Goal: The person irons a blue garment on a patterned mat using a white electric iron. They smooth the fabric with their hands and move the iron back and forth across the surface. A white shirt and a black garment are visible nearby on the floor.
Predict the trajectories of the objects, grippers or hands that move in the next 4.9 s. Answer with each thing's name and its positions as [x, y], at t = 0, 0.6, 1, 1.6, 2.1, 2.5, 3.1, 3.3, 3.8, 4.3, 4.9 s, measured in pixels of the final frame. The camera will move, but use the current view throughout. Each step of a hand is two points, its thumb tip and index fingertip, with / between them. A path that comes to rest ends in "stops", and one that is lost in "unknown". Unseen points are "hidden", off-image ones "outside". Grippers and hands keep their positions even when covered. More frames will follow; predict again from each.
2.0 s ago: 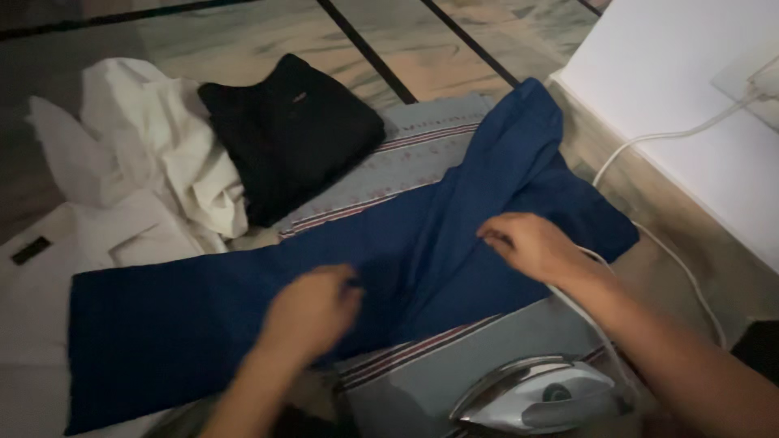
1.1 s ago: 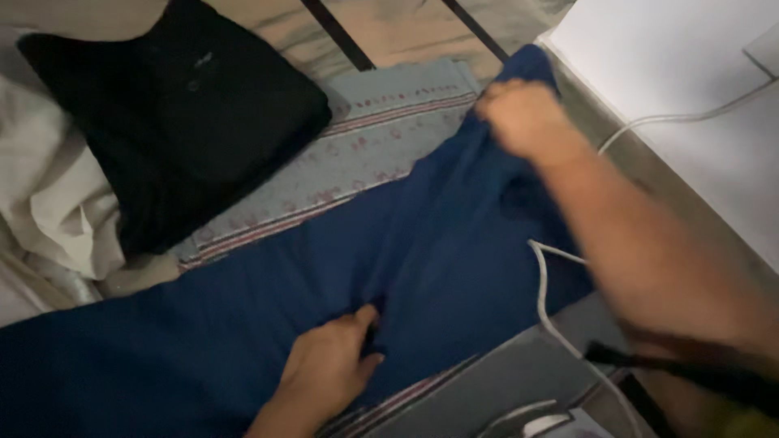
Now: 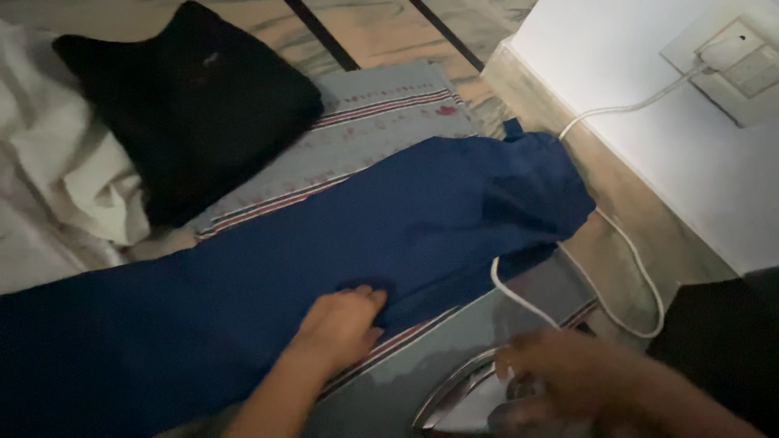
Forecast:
blue trousers: [329, 255] [296, 277] [272, 271] [293, 249] [277, 273] [288, 265] [321, 282] [318, 280] [327, 286] [404, 250] [251, 314]
white electric iron: [493, 395] [602, 303] [377, 278] [321, 314] [306, 323] [316, 317] [454, 266] [465, 247] [547, 250] [613, 232] [471, 294]
white collared shirt with black label: [37, 255] [37, 255] [37, 255] [37, 255] [37, 255] [37, 255] [37, 255] [37, 255] outside [56, 326] [79, 334]
left hand: [377, 334]/[380, 302] [365, 343]/[383, 318] [289, 339]/[296, 329] [143, 299]/[124, 283] outside outside outside outside outside [107, 152]/[96, 171] outside
right hand: [524, 403]/[509, 375] [648, 280]/[618, 296] [359, 238]/[372, 257] [292, 288]/[313, 302] [269, 297]/[290, 315] [280, 285]/[307, 306] [450, 251]/[455, 235] [468, 242]/[460, 218] [554, 218]/[557, 252] [645, 202]/[642, 232] [474, 282]/[490, 302]

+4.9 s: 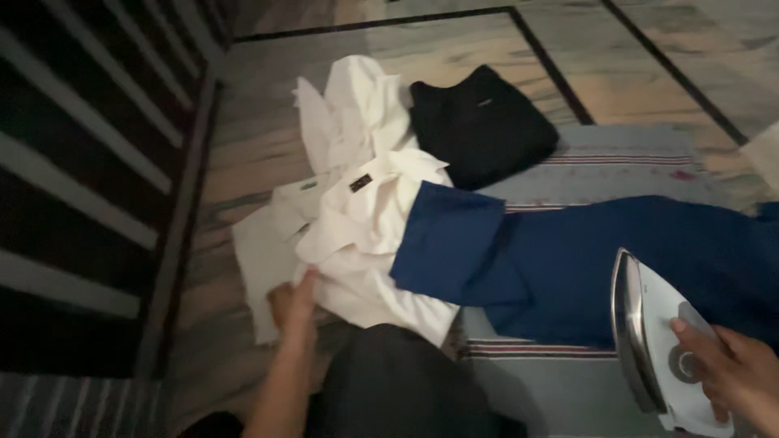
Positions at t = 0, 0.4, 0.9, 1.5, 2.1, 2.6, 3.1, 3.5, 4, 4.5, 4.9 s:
white electric iron: [669, 347] [625, 330] [615, 341] [625, 338] [559, 279] [540, 269] [567, 285] [577, 307] [598, 317] [590, 313] [600, 317]
white collared shirt with black label: [371, 249] [359, 248] [367, 238] [320, 242] [312, 235] [305, 239] [311, 245] [308, 239] [314, 236] [298, 231] [300, 234]
left hand: [312, 266]/[300, 282] [321, 268]/[319, 278] [353, 247]/[327, 233] [245, 259]/[232, 257] [251, 235]/[242, 243] [275, 240]/[257, 220] [317, 178]/[305, 167] [297, 160]/[286, 176] [291, 143]/[269, 144] [383, 280]/[385, 239] [376, 288]/[377, 260]
right hand: [679, 327]/[693, 359] [638, 306]/[648, 339] [627, 323]/[642, 357] [639, 325]/[643, 348] [582, 261]/[578, 284] [557, 247]/[554, 272] [586, 267]/[582, 293] [599, 283]/[600, 314] [621, 298]/[622, 322] [612, 296]/[610, 327] [622, 299]/[617, 328]

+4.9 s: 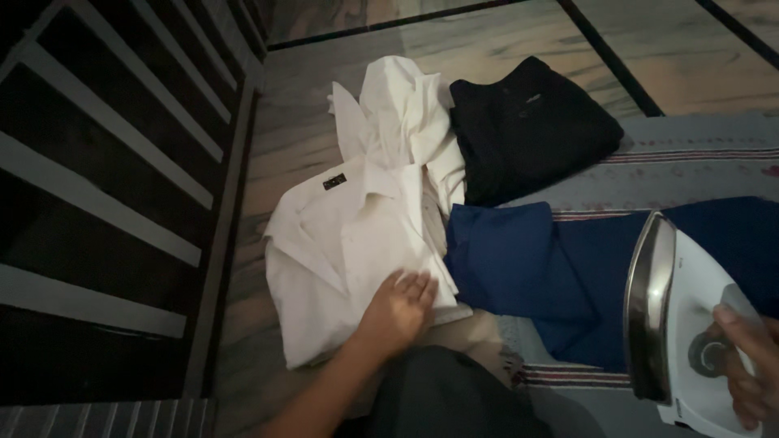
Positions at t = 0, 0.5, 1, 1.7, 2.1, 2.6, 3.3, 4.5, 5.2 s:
blue trousers: [590, 274] [590, 274] [590, 274] outside outside outside outside [758, 257] [722, 259]
white electric iron: [690, 331] [689, 337] [702, 341] outside outside outside [684, 276] [621, 277] [581, 305]
left hand: [431, 305]/[431, 275] [429, 177]/[416, 177] [455, 247]/[443, 215] [607, 249]/[617, 240] outside [643, 340]/[641, 303] [604, 257]/[584, 239] [542, 259]/[516, 240] [520, 254]/[514, 248]
right hand: [721, 311]/[713, 344] [722, 315]/[718, 344] [737, 324]/[728, 352] outside outside outside [681, 233]/[699, 261] [614, 239]/[618, 264] [574, 273]/[594, 294]

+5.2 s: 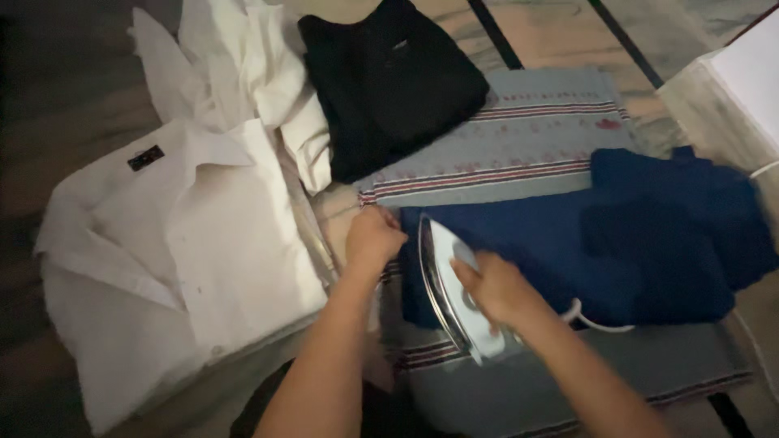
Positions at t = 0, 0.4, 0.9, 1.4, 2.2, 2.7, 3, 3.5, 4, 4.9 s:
blue trousers: [590, 249] [584, 249] [579, 250] [574, 247] [582, 246] [607, 250] [617, 248] [618, 248] [618, 245] [601, 242]
white electric iron: [460, 292] [458, 288] [456, 298] [454, 314] [432, 242] [485, 236] [527, 281] [473, 233] [486, 241] [499, 230]
left hand: [400, 236]/[393, 229] [392, 233]/[391, 226] [398, 217]/[392, 217] [389, 211]/[385, 209] [375, 205]/[373, 205] [423, 237]/[401, 236] [434, 227]/[416, 226] [433, 228]/[422, 228] [433, 222]/[422, 231] [406, 227]/[397, 231]
right hand: [453, 260]/[472, 277] [450, 263]/[473, 279] [449, 270]/[466, 293] [446, 289]/[474, 317] [426, 205]/[446, 228] [481, 195]/[498, 216] [524, 250]/[531, 273] [470, 197]/[484, 229] [482, 205]/[495, 229] [496, 192]/[511, 220]

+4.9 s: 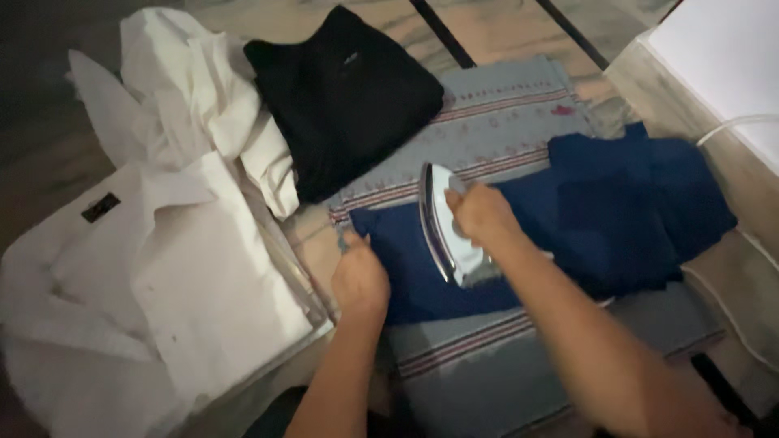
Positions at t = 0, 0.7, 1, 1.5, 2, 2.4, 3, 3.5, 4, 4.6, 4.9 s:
blue trousers: [554, 225] [547, 226] [548, 220] [551, 228] [551, 228] [551, 228] [558, 225] [551, 225] [537, 226] [545, 224] [553, 228]
white electric iron: [456, 227] [466, 245] [460, 227] [461, 260] [475, 283] [462, 258] [485, 246] [497, 273] [507, 286] [530, 321] [572, 333]
left hand: [365, 237]/[356, 243] [358, 233]/[347, 239] [386, 226]/[368, 211] [456, 262]/[464, 253] [478, 293]/[475, 278] [462, 268]/[467, 258] [376, 245]/[338, 241] [381, 224]/[347, 209] [374, 231]/[348, 215] [380, 229]/[348, 230] [377, 230]/[363, 231]
right hand: [447, 191]/[467, 216] [457, 213]/[472, 241] [448, 192]/[458, 216] [460, 211]/[464, 245] [478, 235]/[477, 270] [463, 208]/[468, 245] [483, 198]/[502, 224] [493, 236]/[519, 259] [498, 247]/[522, 263] [524, 287]/[546, 311] [583, 290]/[576, 321]

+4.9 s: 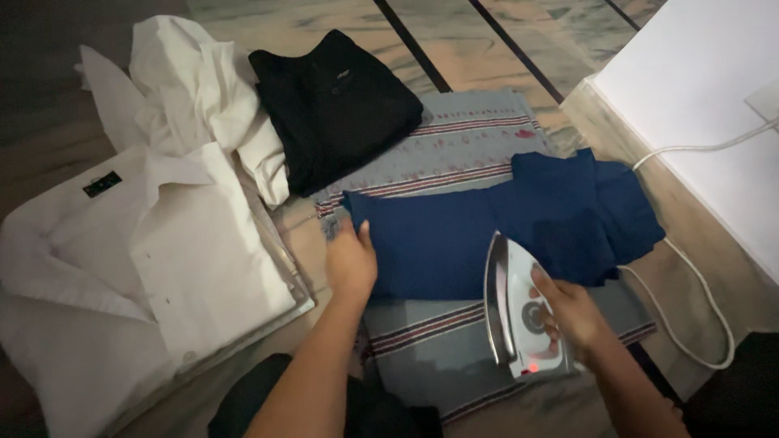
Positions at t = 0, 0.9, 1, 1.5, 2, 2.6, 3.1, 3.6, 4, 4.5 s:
blue trousers: [511, 225] [474, 222] [469, 224] [461, 225] [471, 219] [452, 232] [473, 220] [465, 224] [442, 230] [421, 226]
white electric iron: [526, 310] [414, 244] [415, 274] [415, 278] [422, 248] [493, 231] [406, 243] [424, 278] [373, 266] [413, 275]
left hand: [365, 221]/[352, 224] [292, 218]/[281, 226] [293, 214]/[282, 225] [290, 215]/[278, 223] [292, 212]/[281, 220] [293, 212]/[278, 228] [310, 203]/[295, 226] [258, 203]/[246, 218] [225, 228]/[171, 202] [269, 259]/[240, 229]
right hand: [534, 273]/[530, 302] [405, 215]/[424, 231] [407, 244]/[430, 258] [408, 248]/[432, 252] [416, 226]/[430, 236] [483, 200]/[500, 219] [395, 211]/[415, 230] [412, 252]/[427, 258] [365, 236]/[385, 249] [403, 263]/[425, 261]

